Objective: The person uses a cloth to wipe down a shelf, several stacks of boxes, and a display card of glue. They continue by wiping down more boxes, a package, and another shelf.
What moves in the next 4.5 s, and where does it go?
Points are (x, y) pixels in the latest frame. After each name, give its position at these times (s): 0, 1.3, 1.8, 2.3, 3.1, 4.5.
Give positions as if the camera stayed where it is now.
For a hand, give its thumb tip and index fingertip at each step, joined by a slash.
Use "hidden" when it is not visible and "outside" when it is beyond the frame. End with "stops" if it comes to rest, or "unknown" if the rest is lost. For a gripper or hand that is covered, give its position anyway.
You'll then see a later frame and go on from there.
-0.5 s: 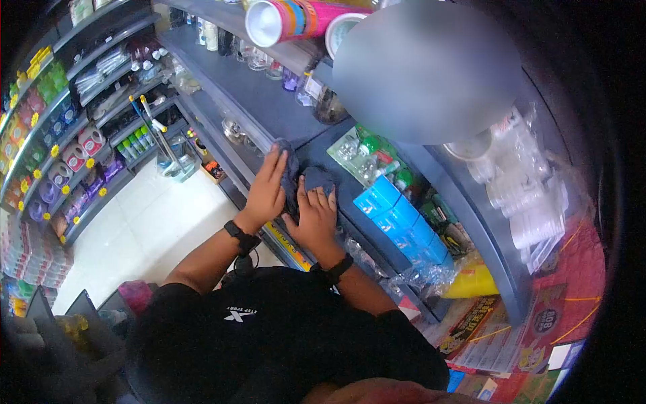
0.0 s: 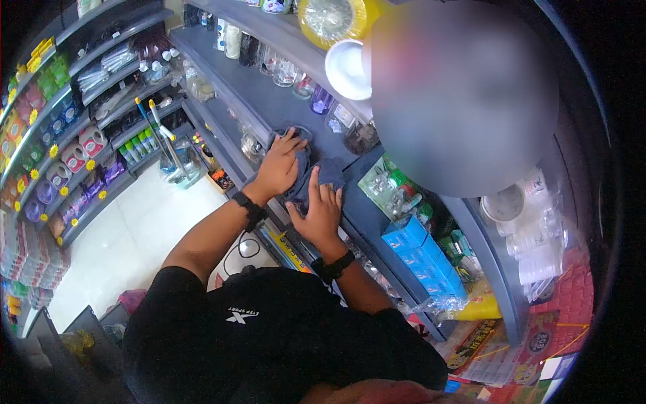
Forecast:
dark gray cloth: (311, 170) (305, 161) (338, 197) (345, 204) (328, 175) (304, 136)
left hand: (292, 159)/(303, 140) (295, 127)/(287, 109) (343, 178)/(338, 154) (356, 184)/(346, 159) (323, 134)/(323, 136) (307, 131)/(312, 125)
right hand: (291, 205)/(319, 168) (311, 205)/(341, 175) (330, 251)/(359, 219) (334, 258)/(361, 225) (353, 220)/(365, 215) (289, 154)/(306, 129)

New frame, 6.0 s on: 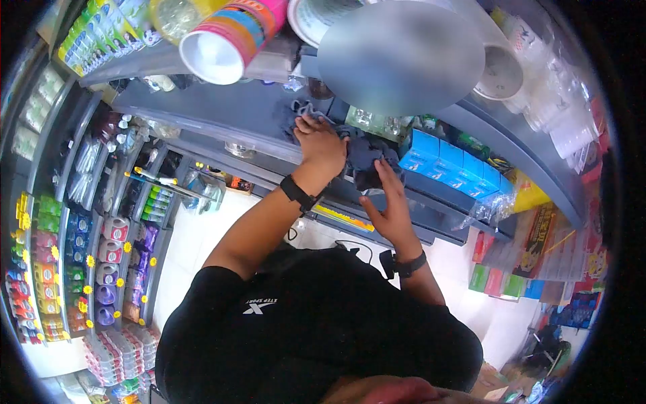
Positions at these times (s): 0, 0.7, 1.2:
dark gray cloth: (351, 143) (279, 114) (208, 106)
left hand: (341, 137)/(314, 115) (271, 111)/(271, 94) (194, 104)/(197, 93)
right hand: (364, 198)/(378, 162) (278, 149)/(301, 115) (202, 132)/(220, 98)

